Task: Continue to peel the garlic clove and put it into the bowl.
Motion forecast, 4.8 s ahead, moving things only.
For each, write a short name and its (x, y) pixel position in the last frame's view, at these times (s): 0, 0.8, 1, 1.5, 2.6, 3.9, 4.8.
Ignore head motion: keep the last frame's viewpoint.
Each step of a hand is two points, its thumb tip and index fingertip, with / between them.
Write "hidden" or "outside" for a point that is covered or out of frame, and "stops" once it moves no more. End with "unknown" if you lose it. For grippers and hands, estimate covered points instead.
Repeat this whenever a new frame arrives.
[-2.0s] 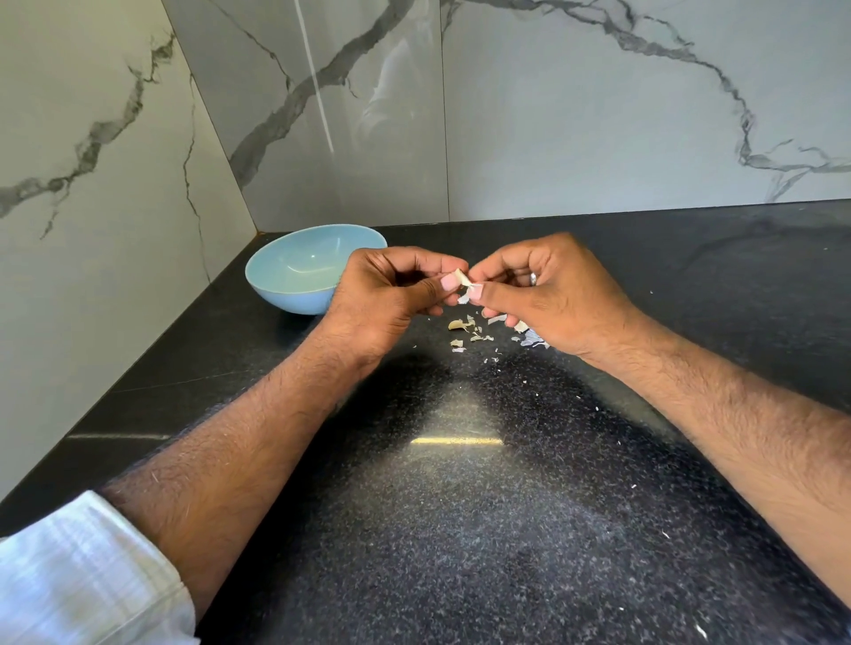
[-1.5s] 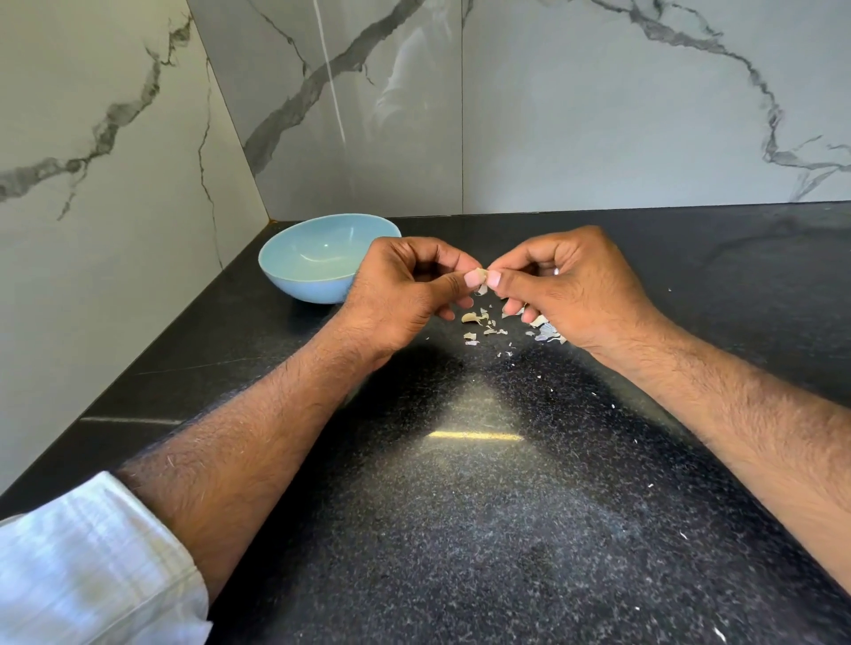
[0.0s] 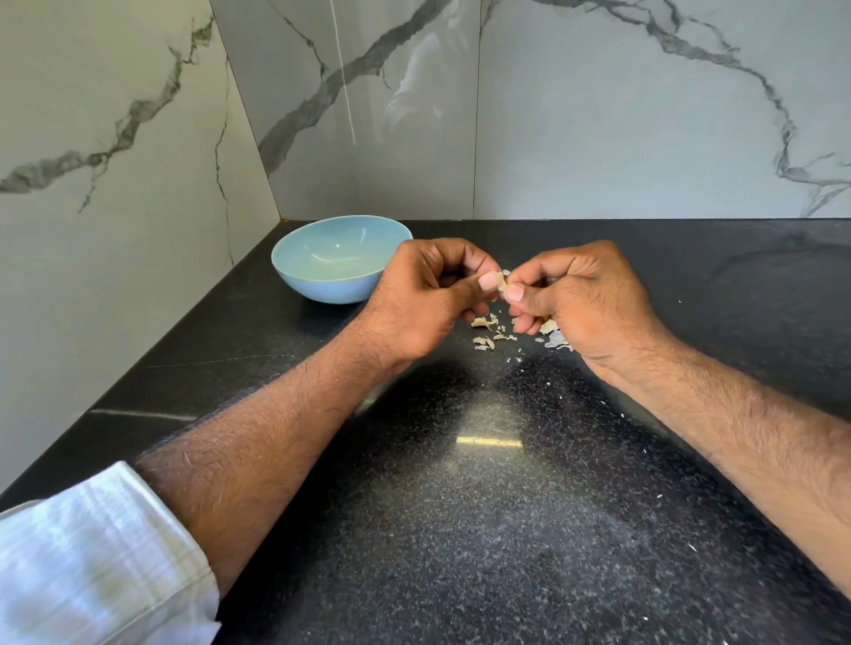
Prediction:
right hand: (503, 291)/(506, 291) (506, 305)/(504, 314) (510, 297)/(507, 302) (504, 303)/(500, 313) (494, 294)/(495, 300) (498, 294)/(500, 295) (507, 296)/(516, 290)

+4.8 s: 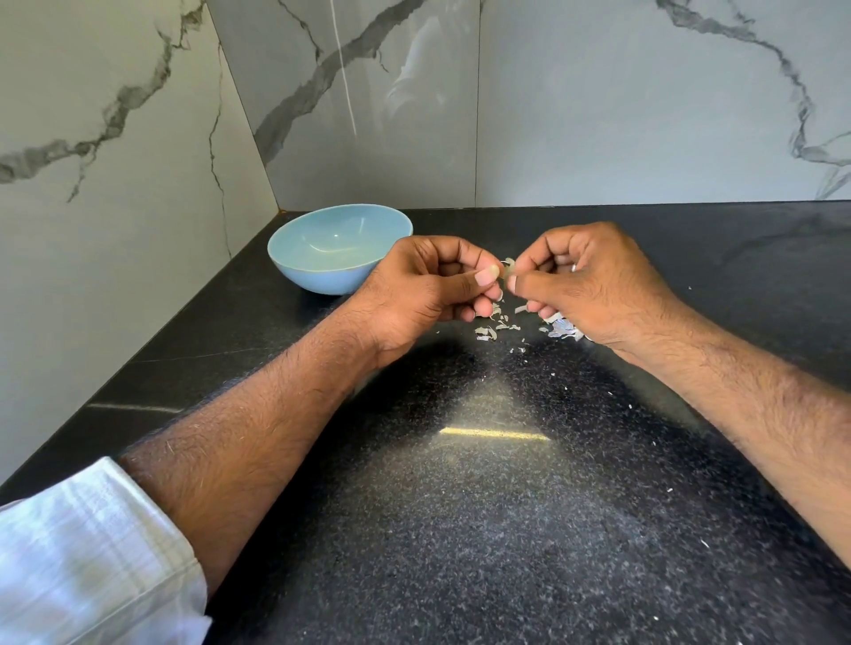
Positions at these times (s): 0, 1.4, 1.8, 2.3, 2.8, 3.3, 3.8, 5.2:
small garlic clove: (495, 271) (499, 270) (505, 275) (499, 269) (501, 266) (498, 268) (513, 262) (496, 260)
left hand: (489, 283)/(493, 279) (464, 261)/(476, 287) (492, 283)/(484, 289) (489, 277)/(490, 284) (492, 272)/(489, 285) (487, 270)/(485, 292) (502, 286)/(473, 291) (484, 260)/(484, 278)
right hand: (510, 284)/(518, 278) (510, 278)/(508, 266) (511, 280)/(514, 263) (511, 277)/(514, 250) (518, 270)/(513, 259) (506, 264)/(504, 264) (516, 265)/(513, 265) (504, 264)/(501, 253)

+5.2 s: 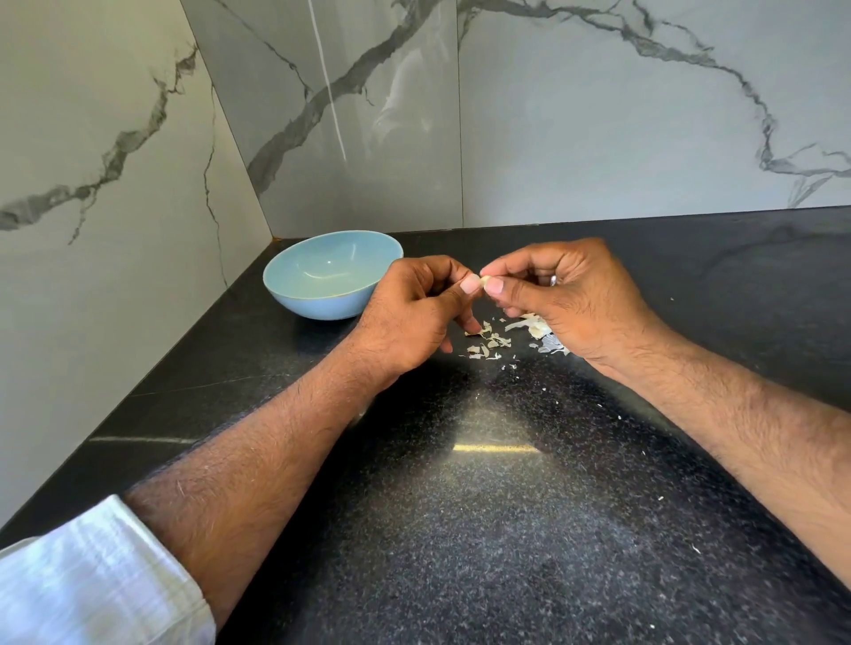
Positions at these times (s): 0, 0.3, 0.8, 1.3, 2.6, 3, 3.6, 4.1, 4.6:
garlic clove with papery stem: hidden hidden hidden hidden (457, 324) (460, 310) (464, 289) (466, 273) (470, 263)
left hand: (473, 281)/(473, 298) (402, 212)/(379, 265) (303, 236)/(296, 241) (413, 252)/(402, 255) (423, 297)/(425, 304) (412, 304)/(414, 308) (458, 304)/(453, 301) (456, 279)/(453, 281) (456, 264)/(457, 274)
right hand: (491, 285)/(487, 274) (489, 282)/(488, 276) (354, 260)/(354, 261) (475, 245)/(480, 241) (468, 312)/(456, 319) (461, 335)/(442, 347) (476, 293)/(471, 291) (472, 280)/(474, 276) (476, 286)/(472, 285)

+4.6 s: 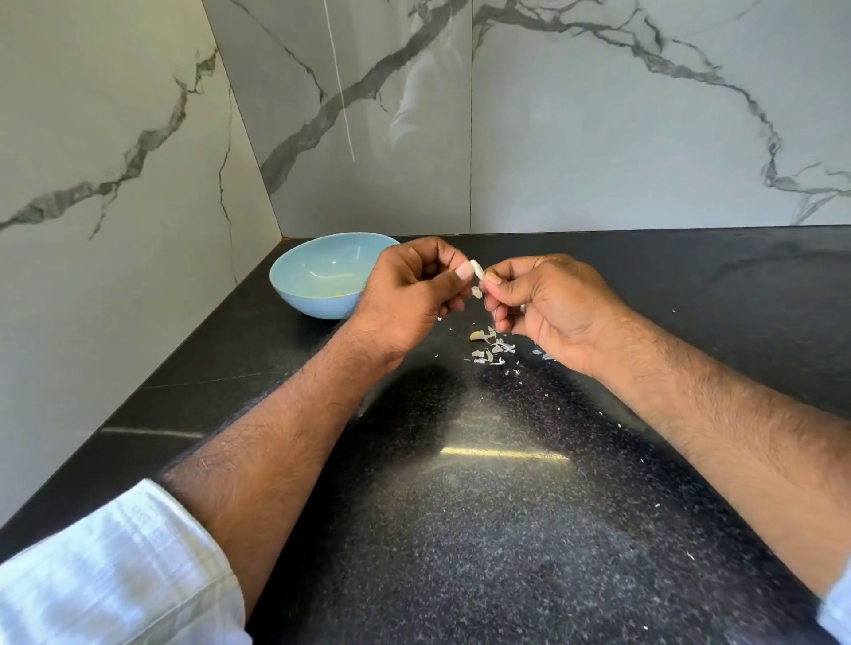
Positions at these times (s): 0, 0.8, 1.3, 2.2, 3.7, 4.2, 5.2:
garlic clove with papery stem: (477, 270) (464, 280) (474, 285) (461, 318) (475, 281) (475, 277) (483, 272)
left hand: (464, 271)/(465, 280) (454, 281)/(462, 268) (450, 286)/(447, 288) (438, 306)/(435, 305) (468, 293)/(464, 288) (465, 287)/(464, 282) (478, 287)/(476, 270)
right hand: (483, 292)/(479, 291) (490, 286)/(481, 273) (479, 287)/(476, 277) (475, 318)/(464, 307) (485, 290)/(483, 276) (487, 282)/(482, 281) (492, 272)/(486, 283)

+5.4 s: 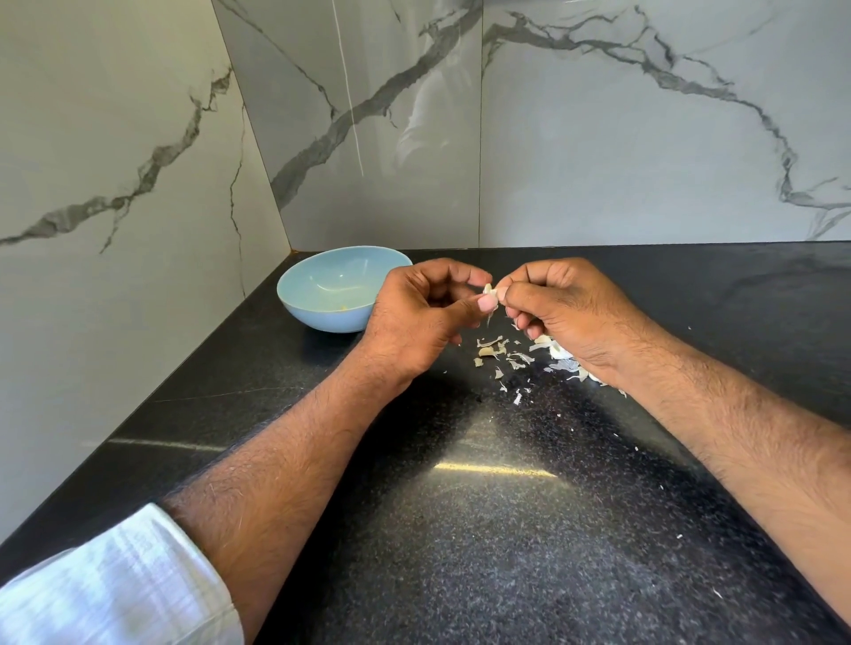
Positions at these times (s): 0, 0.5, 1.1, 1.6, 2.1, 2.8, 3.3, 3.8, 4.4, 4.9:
garlic clove with papery stem: (491, 291) (472, 286) (482, 296) (483, 322) (484, 325) (498, 279) (497, 289) (502, 306) (500, 311) (502, 295)
left hand: (490, 303)/(485, 284) (460, 287)/(463, 275) (472, 298)/(471, 287) (447, 293)/(448, 291) (451, 295)/(454, 294) (492, 288)/(489, 284) (489, 303)/(486, 293) (490, 306)/(489, 311) (486, 312)/(486, 310) (488, 305)/(491, 301)
right hand: (503, 294)/(493, 302) (504, 322)/(500, 301) (492, 296)/(490, 302) (495, 315)/(504, 320) (488, 326)/(488, 326) (508, 296)/(502, 313) (509, 295)/(506, 299) (511, 300)/(508, 310) (513, 308)/(509, 320) (514, 300)/(504, 309)

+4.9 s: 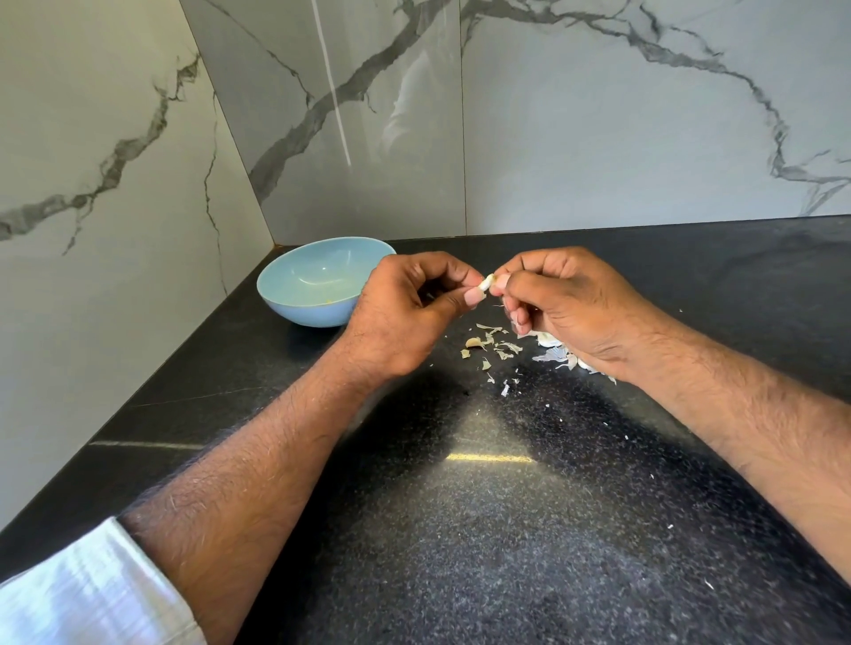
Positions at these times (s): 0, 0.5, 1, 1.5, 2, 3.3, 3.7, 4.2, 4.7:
garlic clove with papery stem: (487, 283) (479, 278) (487, 295) (492, 288) (488, 293) (491, 285) (493, 289) (510, 281) (479, 292)
left hand: (473, 295)/(476, 290) (470, 293)/(464, 291) (480, 308)/(473, 305) (475, 298)/(475, 302) (482, 305)/(476, 301) (480, 294)/(481, 303) (484, 302)/(483, 310) (478, 303)/(476, 312) (470, 305)/(470, 311)
right hand: (499, 289)/(489, 298) (497, 308)/(507, 294) (496, 290)/(495, 295) (500, 292)/(499, 293) (495, 290)/(493, 292) (503, 291)/(494, 293) (503, 293)/(498, 287) (519, 287)/(500, 273) (506, 301)/(497, 296)

